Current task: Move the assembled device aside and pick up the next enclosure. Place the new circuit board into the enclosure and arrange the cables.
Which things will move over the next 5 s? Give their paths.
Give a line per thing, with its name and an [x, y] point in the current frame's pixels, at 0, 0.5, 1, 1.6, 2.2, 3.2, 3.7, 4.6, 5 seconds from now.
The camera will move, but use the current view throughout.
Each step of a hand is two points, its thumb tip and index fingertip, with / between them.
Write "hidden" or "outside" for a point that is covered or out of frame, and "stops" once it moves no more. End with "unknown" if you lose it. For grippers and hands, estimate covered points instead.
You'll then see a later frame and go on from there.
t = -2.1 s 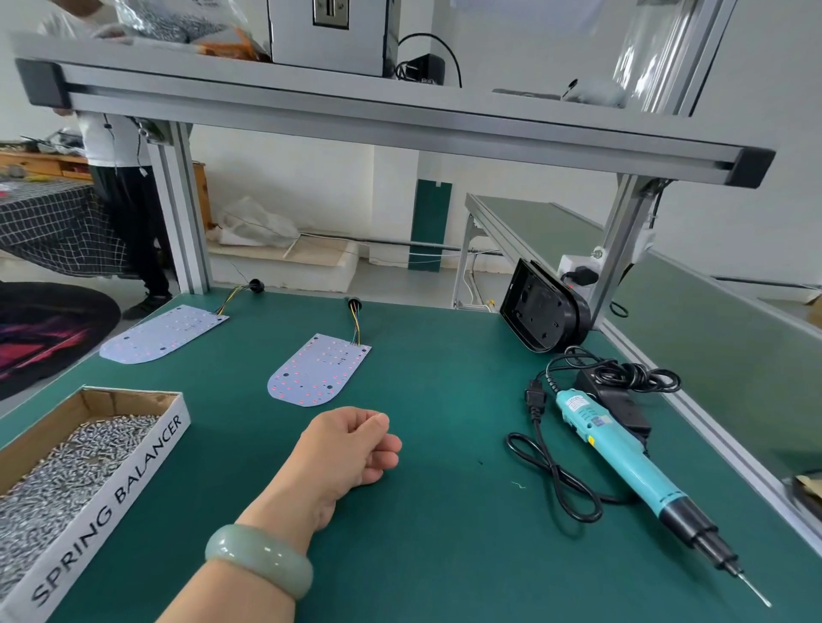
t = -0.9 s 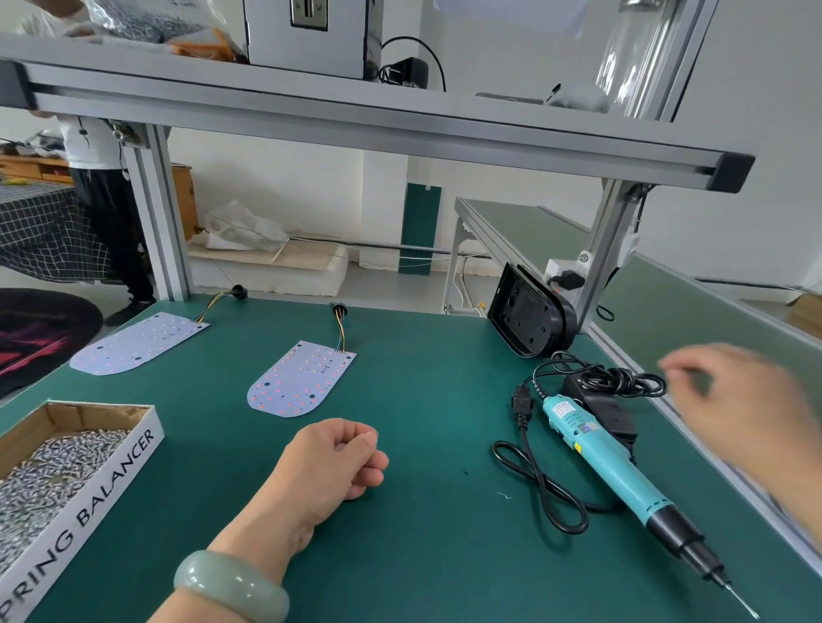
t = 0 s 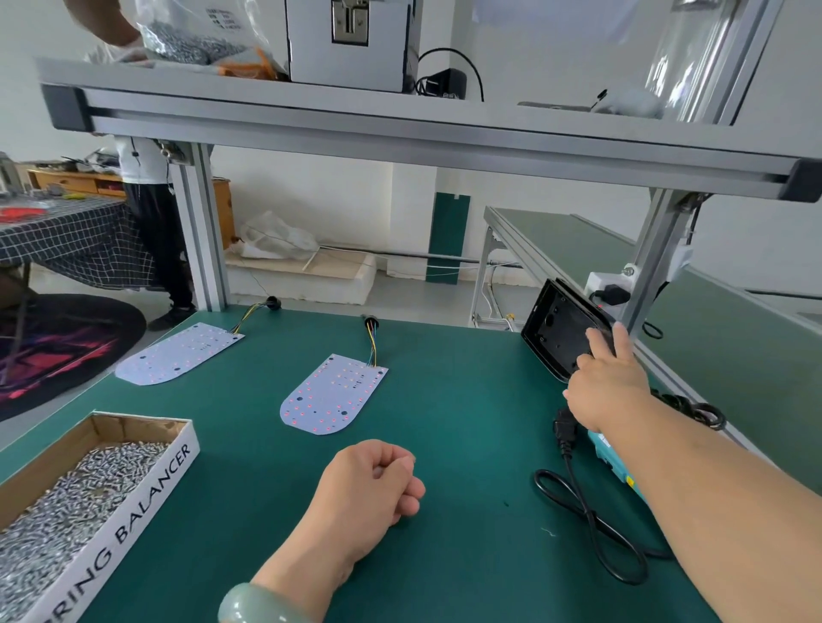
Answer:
black plastic enclosure: [563, 330] [556, 335] [471, 409] [477, 434] stops
white LED circuit board with cable: [333, 394] [333, 394] [333, 394] [334, 476] [472, 443] [496, 449] [426, 479] [414, 476] [370, 411]
left hand: [400, 455]/[412, 462] [401, 453]/[411, 462] [378, 442]/[360, 417] [352, 460]/[295, 456] [380, 383]/[408, 391] [307, 364]/[328, 375] [350, 352]/[343, 402] [423, 492]/[447, 468] [357, 415]/[373, 418]
right hand: [577, 396]/[579, 388] [587, 390]/[565, 394] [439, 478]/[418, 474] [410, 503]/[399, 488] [500, 443]/[488, 423] [513, 430]/[509, 401] [464, 439]/[444, 413] [447, 429]/[428, 411] [519, 401]/[531, 375]

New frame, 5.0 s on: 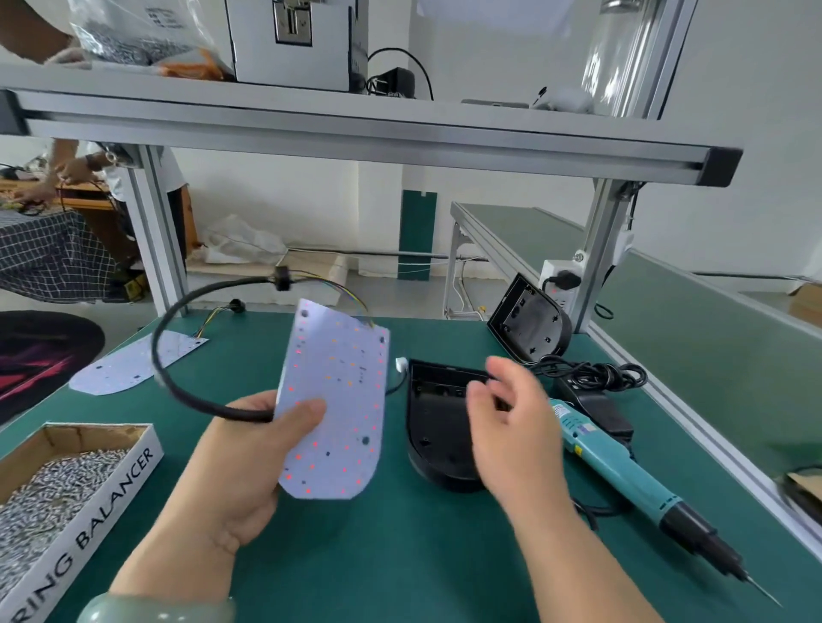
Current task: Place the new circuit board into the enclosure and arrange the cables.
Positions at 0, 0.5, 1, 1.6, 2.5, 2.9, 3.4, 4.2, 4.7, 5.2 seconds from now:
black plastic enclosure: [448, 421] [483, 414] [504, 384] [517, 362] [503, 366] [495, 367] [431, 396] [431, 454] [425, 473] [373, 422]
white LED circuit board with cable: [333, 401] [247, 333] [317, 377] [287, 377] [266, 366] [270, 372] [329, 381] [396, 412] [403, 410] [322, 373]
left hand: [318, 404]/[334, 406] [244, 355]/[258, 330] [300, 388]/[319, 371] [271, 372]/[286, 382] [250, 365]/[265, 372] [251, 371]/[269, 368] [312, 396]/[334, 379] [376, 431]/[402, 410] [398, 444]/[407, 423] [286, 404]/[335, 416]
right hand: [473, 380]/[485, 356] [528, 415]/[533, 402] [545, 399]/[543, 380] [564, 387]/[574, 349] [551, 383]/[557, 344] [544, 381]/[551, 342] [478, 397]/[464, 362] [436, 424]/[417, 384] [430, 423]/[423, 412] [476, 385]/[513, 427]

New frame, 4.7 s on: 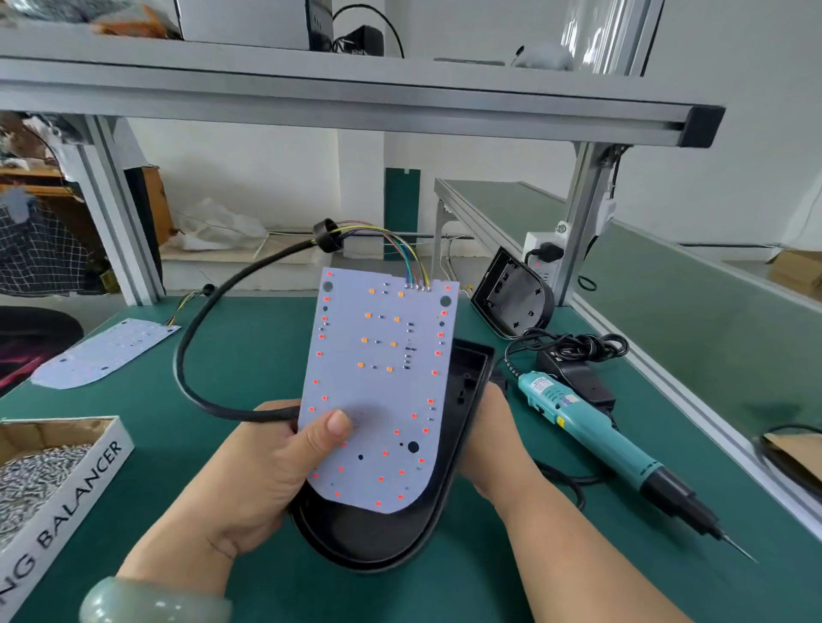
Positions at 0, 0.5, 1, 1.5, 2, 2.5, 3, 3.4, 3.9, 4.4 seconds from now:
black plastic enclosure: [405, 452] [345, 404] [400, 445] [392, 446] [409, 440] [372, 374] [390, 373] [395, 368] [403, 382] [406, 379]
white LED circuit board with cable: [378, 389] [287, 355] [375, 406] [349, 375] [367, 388] [359, 410] [362, 436] [373, 434] [384, 435] [383, 435]
left hand: [369, 425]/[383, 403] [240, 389]/[305, 399] [353, 412]/[367, 435] [308, 391]/[348, 425] [319, 389]/[347, 413] [374, 406]/[371, 379] [369, 425]/[381, 393] [391, 423]/[389, 372] [395, 430]/[409, 405] [390, 431]/[408, 405]
right hand: [410, 402]/[401, 391] [457, 361]/[494, 402] [418, 396]/[391, 400] [430, 393]/[418, 385] [497, 401]/[463, 385] [431, 375]/[405, 374] [456, 341]/[442, 335] [388, 362]/[399, 245] [410, 339]/[398, 315] [403, 338]/[393, 330]

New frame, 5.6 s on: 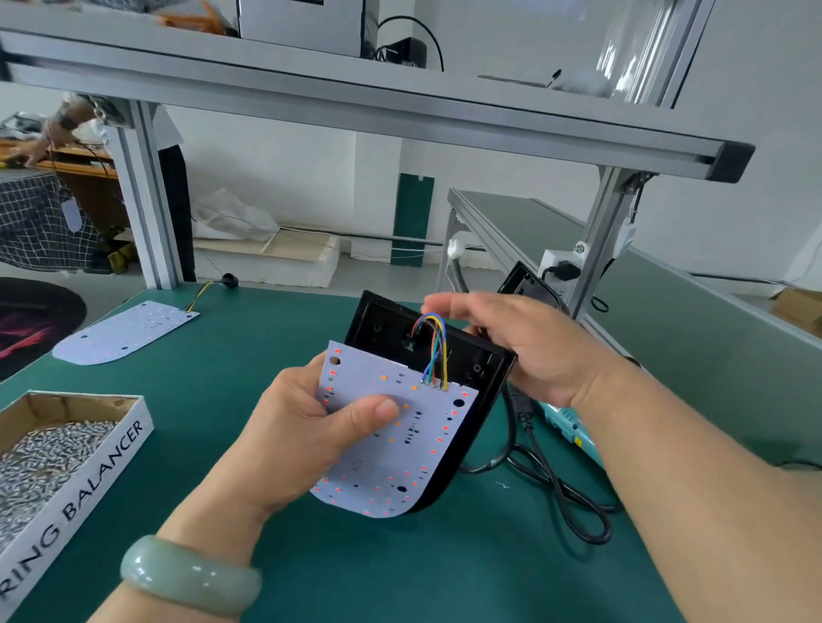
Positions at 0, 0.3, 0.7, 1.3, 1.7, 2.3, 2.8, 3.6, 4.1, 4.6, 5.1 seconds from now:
black plastic enclosure: [417, 392] [423, 407] [398, 419] [388, 404] [407, 395] [400, 436] [412, 440] [407, 390] [437, 397] [425, 394] [370, 375]
white LED circuit board with cable: [388, 430] [381, 434] [369, 421] [387, 414] [407, 402] [400, 440] [412, 442] [406, 394] [435, 399] [428, 394] hidden
left hand: [403, 412]/[403, 393] [391, 403]/[400, 388] [369, 376]/[376, 361] [404, 375]/[371, 340] [410, 391]/[377, 341] [384, 360]/[369, 331] [381, 356]/[382, 336] [387, 373]/[380, 378] [428, 427]/[421, 407] [409, 357]/[366, 323] [377, 376]/[359, 379]
right hand: [459, 300]/[422, 307] [431, 347]/[396, 322] [423, 343]/[412, 342] [460, 329]/[424, 312] [449, 335]/[455, 315] [430, 375]/[431, 343] [442, 366]/[442, 349] [441, 371]/[461, 348] [466, 353]/[458, 368] [455, 362]/[456, 390] [454, 383]/[443, 344]

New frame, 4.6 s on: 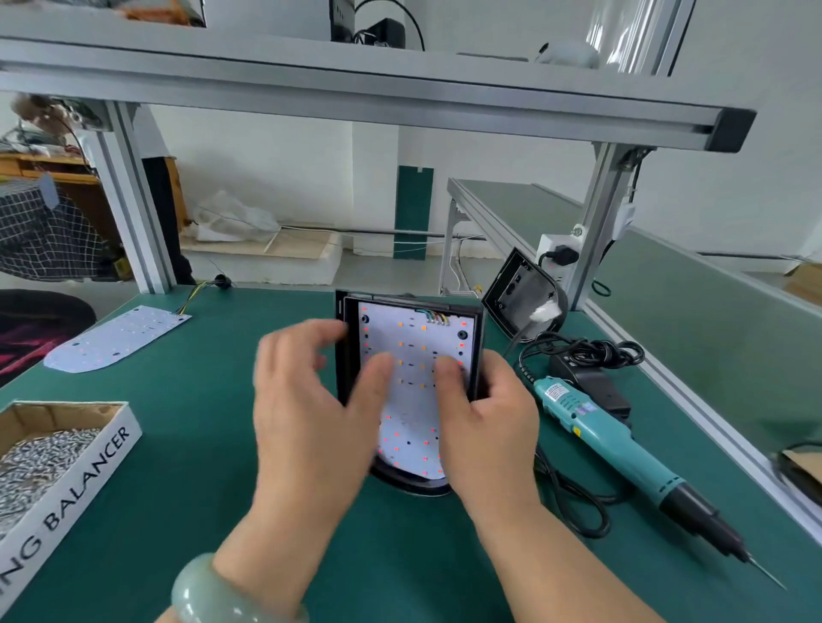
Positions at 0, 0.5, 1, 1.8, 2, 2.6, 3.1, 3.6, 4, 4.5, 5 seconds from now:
black plastic enclosure: [408, 389] [351, 372] [336, 361] [258, 366] [263, 344] [322, 351] [320, 347] [358, 349] [398, 359] [398, 354] [392, 350]
white LED circuit board with cable: [411, 389] hidden hidden [196, 369] hidden hidden hidden hidden hidden hidden hidden
left hand: [390, 352]/[344, 318] [358, 372]/[338, 377] [334, 376]/[336, 339] [346, 351]/[394, 363] [319, 341]/[362, 360] [370, 345]/[407, 346] [367, 346]/[405, 366] [394, 364]/[375, 316] [417, 392]/[441, 353] [412, 404]/[433, 363] [404, 395]/[404, 352]
right hand: [439, 354]/[441, 384] [439, 377]/[425, 336] [456, 355]/[447, 341] [386, 390]/[373, 398] [365, 407]/[362, 434] [375, 394]/[371, 360] [410, 404]/[374, 389] [437, 394]/[404, 366] [415, 375]/[419, 352] [426, 365]/[423, 329] [416, 375]/[422, 364]

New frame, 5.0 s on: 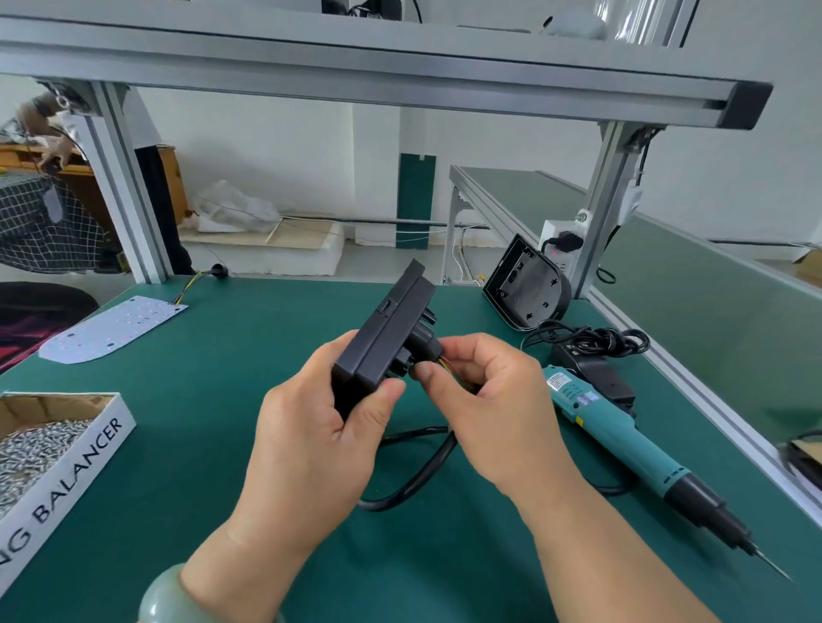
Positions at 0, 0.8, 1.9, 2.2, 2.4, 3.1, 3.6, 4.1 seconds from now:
black plastic enclosure: [384, 338] [394, 335] [390, 336] [384, 339] [381, 336] [395, 336] [386, 339] [397, 354]
left hand: [397, 385]/[396, 340] [408, 391]/[398, 333] [401, 391]/[393, 334] [398, 385]/[387, 338] [394, 383]/[388, 342] [409, 395]/[396, 334] [396, 391]/[390, 334] [403, 413]/[408, 353]
right hand: [411, 364]/[418, 353] [426, 352]/[433, 322] [438, 353]/[427, 321] [419, 363]/[414, 342] [424, 352]/[422, 325] [430, 351]/[434, 311] [423, 359]/[423, 365] [435, 366]/[461, 400]

